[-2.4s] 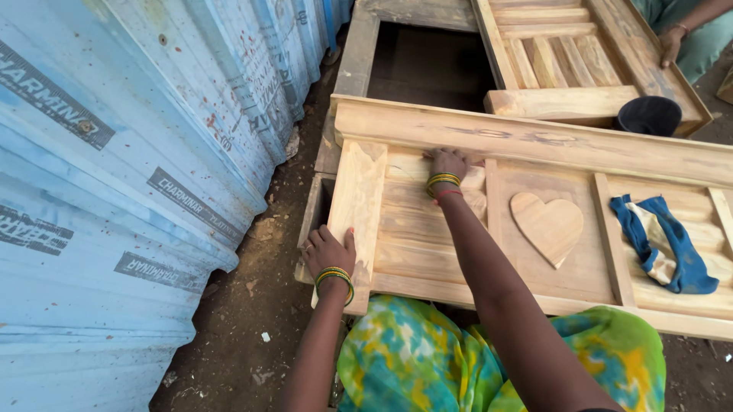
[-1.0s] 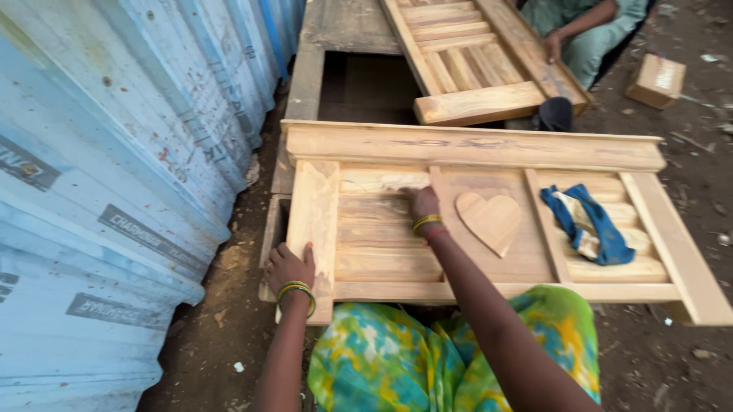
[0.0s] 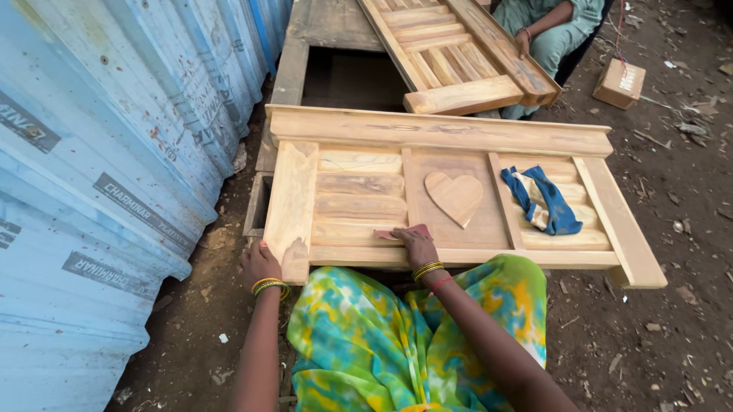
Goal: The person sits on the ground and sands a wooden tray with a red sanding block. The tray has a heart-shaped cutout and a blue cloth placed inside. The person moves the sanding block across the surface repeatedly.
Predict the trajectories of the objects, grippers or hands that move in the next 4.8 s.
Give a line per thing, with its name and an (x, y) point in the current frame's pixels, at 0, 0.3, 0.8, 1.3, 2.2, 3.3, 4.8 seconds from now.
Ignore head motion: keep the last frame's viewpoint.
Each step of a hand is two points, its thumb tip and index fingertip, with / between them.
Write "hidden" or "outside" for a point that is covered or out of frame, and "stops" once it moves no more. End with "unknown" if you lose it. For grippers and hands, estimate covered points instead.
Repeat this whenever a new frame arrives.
red sanding block: (403, 233) (403, 242) (359, 244) (354, 246) (358, 249) (339, 248) (370, 249)
right hand: (406, 243)/(394, 233) (402, 251)/(390, 244) (375, 256)/(364, 245) (372, 254)/(363, 245) (375, 256)/(362, 247) (349, 253)/(337, 247) (389, 251)/(379, 246)

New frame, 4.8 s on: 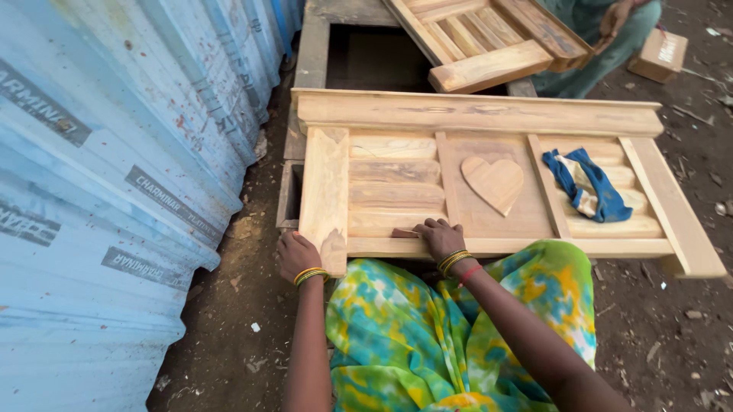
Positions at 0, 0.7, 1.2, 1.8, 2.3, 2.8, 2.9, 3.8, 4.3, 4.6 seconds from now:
red sanding block: (408, 233) (403, 231) (408, 227) (401, 229) (392, 228) (473, 203) (446, 231) (445, 213) (443, 226) (440, 214)
right hand: (429, 235)/(417, 230) (411, 228)/(411, 226) (419, 227)/(418, 224) (410, 228)/(410, 223) (409, 228)/(403, 224) (473, 228)/(468, 209) (456, 245)/(456, 225) (426, 233)/(453, 205) (439, 245)/(452, 223) (438, 230)/(451, 211)

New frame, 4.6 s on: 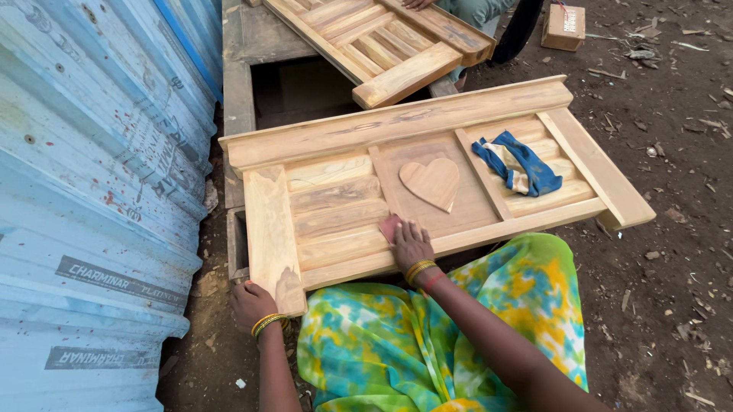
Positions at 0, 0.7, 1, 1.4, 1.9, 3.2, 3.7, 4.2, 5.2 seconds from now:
red sanding block: (391, 229) (401, 238) (395, 227) (397, 215) (407, 242) (380, 184) (371, 162) (397, 213) (389, 213)
right hand: (391, 245)/(400, 223) (404, 255)/(409, 234) (398, 243)/(403, 223) (399, 232)/(405, 213) (412, 260)/(411, 232) (367, 205)/(384, 179) (359, 179)/(375, 157) (400, 222)/(401, 212) (388, 229)/(395, 226)

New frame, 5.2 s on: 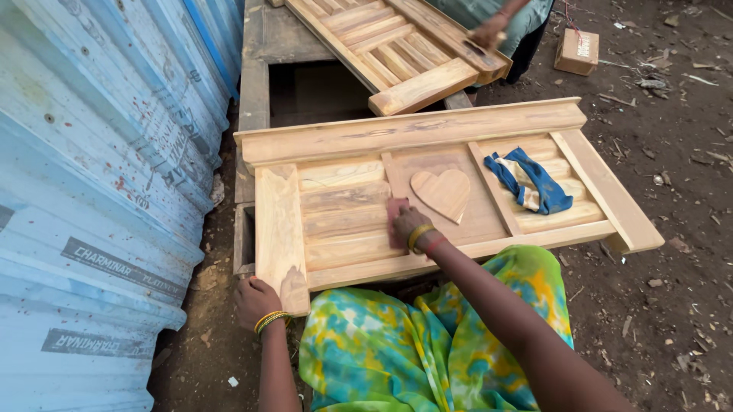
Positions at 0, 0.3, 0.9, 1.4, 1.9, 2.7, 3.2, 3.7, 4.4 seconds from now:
red sanding block: (396, 215) (400, 219) (392, 189) (407, 231) (405, 232) (393, 219) (401, 243) (406, 242) (405, 227)
right hand: (394, 231)/(401, 228) (394, 249)/(401, 221) (395, 221)/(385, 192) (404, 264)/(403, 240) (393, 270)/(404, 243) (399, 232)/(397, 210) (405, 257)/(408, 237) (408, 256)/(404, 238) (404, 237)/(405, 218)

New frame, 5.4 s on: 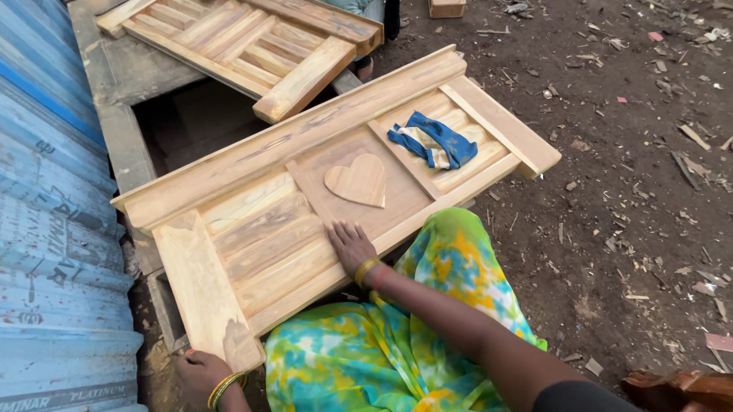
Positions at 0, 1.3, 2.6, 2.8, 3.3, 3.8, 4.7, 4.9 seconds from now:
red sanding block: (336, 230) (334, 233) (319, 203) (323, 206) (305, 191) (300, 185) (311, 202) (300, 178)
right hand: (339, 247)/(330, 226) (322, 263)/(331, 227) (312, 230)/(314, 199) (313, 239)/(318, 205) (297, 212)/(297, 187) (294, 213)/(295, 181) (308, 219)/(305, 192) (296, 200)/(299, 178)

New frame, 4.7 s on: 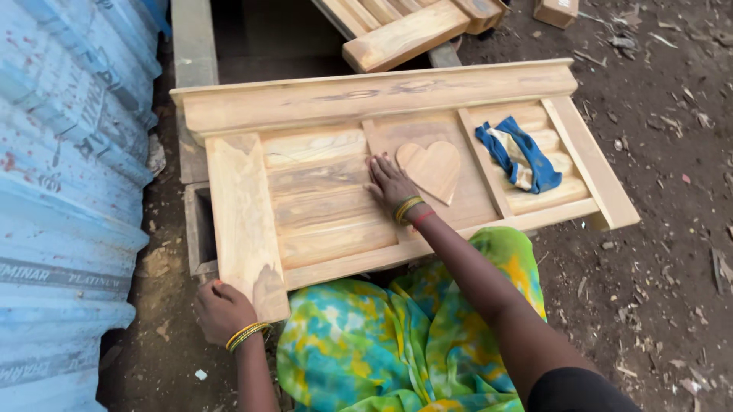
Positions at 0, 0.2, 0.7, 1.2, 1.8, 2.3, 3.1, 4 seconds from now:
red sanding block: (376, 165) (371, 135) (373, 135) (389, 198) (394, 221) (383, 193) (334, 162) (325, 161)
right hand: (367, 181)/(372, 153) (359, 157)/(368, 135) (354, 150)/(366, 128) (381, 220)/(384, 197) (380, 248)/(388, 217) (370, 223)/(381, 189) (322, 184)/(325, 162) (329, 161)/(324, 162)

